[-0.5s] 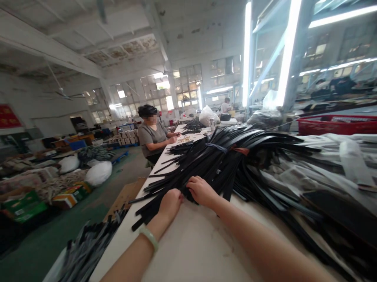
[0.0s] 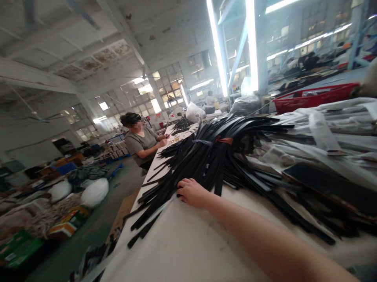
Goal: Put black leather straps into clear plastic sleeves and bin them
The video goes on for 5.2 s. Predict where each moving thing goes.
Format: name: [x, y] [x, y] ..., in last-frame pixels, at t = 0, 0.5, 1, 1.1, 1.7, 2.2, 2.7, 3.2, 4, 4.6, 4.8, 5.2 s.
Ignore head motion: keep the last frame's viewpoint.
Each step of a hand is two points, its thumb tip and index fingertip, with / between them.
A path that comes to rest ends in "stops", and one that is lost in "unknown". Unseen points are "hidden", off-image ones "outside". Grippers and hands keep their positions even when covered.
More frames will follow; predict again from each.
clear plastic sleeve: hidden hidden [167, 212] [167, 213] [164, 209] [164, 207] [137, 223] [133, 231] [133, 231] [146, 210] [144, 210] [141, 218]
black leather strap: hidden hidden hidden hidden [179, 183] [174, 185] [184, 176] [177, 191] [177, 191] [175, 190] [178, 186] [180, 187]
right hand: [180, 199]/[179, 196] [170, 210]/[162, 193] [173, 198]/[173, 193] [170, 197]/[174, 196] [183, 185]/[179, 180] [178, 184]/[181, 187] [177, 192]/[178, 194] [179, 190]/[184, 193] [179, 191]/[183, 193] [178, 192]/[181, 192] [184, 183]/[187, 185] [183, 186]/[186, 186]

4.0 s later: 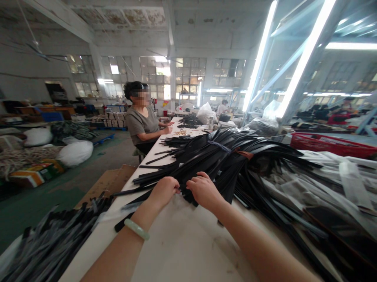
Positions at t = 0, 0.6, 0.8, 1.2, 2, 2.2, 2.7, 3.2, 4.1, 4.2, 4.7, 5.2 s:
clear plastic sleeve: [125, 212] [145, 194] [143, 193] [138, 201] [135, 202] [136, 208] [134, 196] [131, 195] [133, 193] [137, 190] hidden hidden
black leather strap: [184, 186] [183, 184] [187, 181] [188, 183] [185, 186] [184, 189] [185, 176] [165, 179] [135, 192] [138, 190] hidden hidden
left hand: [177, 190]/[179, 192] [178, 187]/[177, 192] [175, 185]/[175, 188] [180, 189]/[180, 192] [179, 188]/[179, 191] [183, 194]/[180, 188] [172, 183]/[168, 186] [169, 178]/[164, 182] [177, 187]/[176, 191] [179, 189]/[176, 191] unknown
right hand: [188, 187]/[190, 191] [187, 188]/[189, 189] [194, 181]/[196, 183] [192, 184]/[195, 184] [191, 185]/[189, 191] [187, 190]/[187, 195] [194, 180]/[196, 183] [192, 179]/[192, 182] [184, 192]/[184, 191] [180, 192]/[183, 190] [179, 202]/[177, 199] [186, 196]/[183, 196]

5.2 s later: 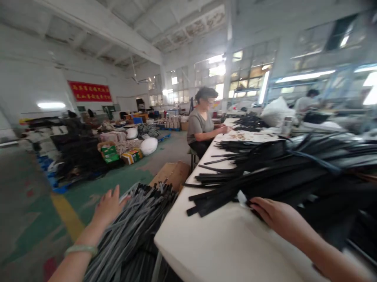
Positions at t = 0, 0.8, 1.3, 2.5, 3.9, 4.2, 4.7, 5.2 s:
clear plastic sleeve: hidden [236, 213] hidden [259, 169] [227, 236] [224, 235] [218, 239] [218, 238]
right hand: [255, 206]/[251, 205] [256, 208]/[249, 190] [255, 205]/[250, 187] [297, 186]/[293, 190] [272, 186]/[267, 188] [276, 186]/[270, 187] [276, 186]/[272, 187] [272, 187]/[269, 189]

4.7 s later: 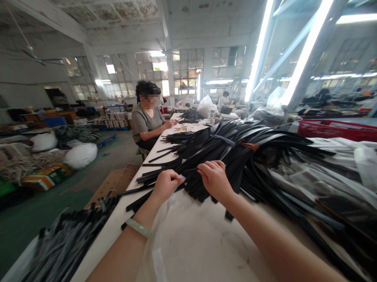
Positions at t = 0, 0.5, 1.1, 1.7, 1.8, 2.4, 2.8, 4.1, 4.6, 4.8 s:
clear plastic sleeve: [157, 247] [156, 246] [155, 246] [159, 222] [160, 226] [170, 244] [179, 247] [168, 247] [175, 235] [183, 226]
black leather strap: [197, 168] [197, 171] [192, 182] [196, 172] [199, 171] [201, 165] [206, 175] [196, 182] [196, 190] [197, 189]
left hand: [183, 179]/[182, 183] [184, 180]/[184, 184] [188, 186]/[186, 193] [182, 179]/[186, 178] [180, 180]/[186, 173] [201, 187]/[195, 196] [210, 192]/[205, 202] [193, 175]/[200, 190] [199, 190]/[192, 193] [199, 188]/[191, 192]
right hand: [200, 170]/[198, 172] [198, 172]/[196, 174] [194, 182]/[194, 186] [196, 176]/[199, 176] [200, 173]/[202, 174] [206, 165]/[201, 158] [205, 162]/[211, 170] [202, 165]/[206, 171] [205, 162]/[211, 170] [199, 166]/[205, 174]

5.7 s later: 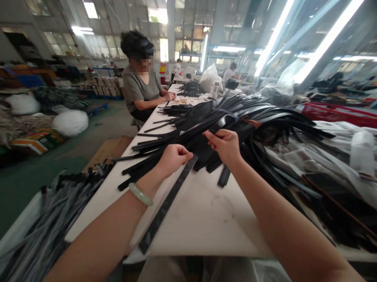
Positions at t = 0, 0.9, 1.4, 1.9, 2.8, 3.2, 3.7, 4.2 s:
clear plastic sleeve: [160, 217] [190, 247] [171, 224] [171, 211] [162, 209] [165, 209] [156, 223] hidden
black leather strap: [194, 159] [201, 159] [193, 165] [183, 181] [171, 189] [173, 193] [156, 223] hidden
left hand: [193, 156]/[188, 159] [151, 272]/outside outside [196, 163]/[187, 169] [189, 163]/[185, 169] [190, 165]/[185, 172] [187, 167]/[186, 177] unknown
right hand: [204, 134]/[206, 140] [201, 145]/[201, 150] [194, 150]/[196, 154] [194, 146]/[189, 150] [195, 143]/[194, 149] [197, 140]/[194, 146] [187, 147]/[190, 156] [188, 155]/[187, 159]

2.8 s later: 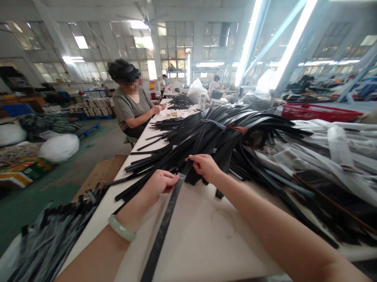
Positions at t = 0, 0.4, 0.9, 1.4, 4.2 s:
clear plastic sleeve: [161, 235] [164, 233] [155, 253] hidden hidden
black leather strap: [169, 210] [171, 214] [155, 253] hidden hidden
left hand: [184, 179]/[181, 185] [185, 181]/[182, 188] [181, 184]/[183, 195] unknown
right hand: [189, 157]/[189, 162] [190, 154]/[188, 160] [181, 163]/[185, 171] [183, 170]/[183, 174] [178, 162]/[175, 149]

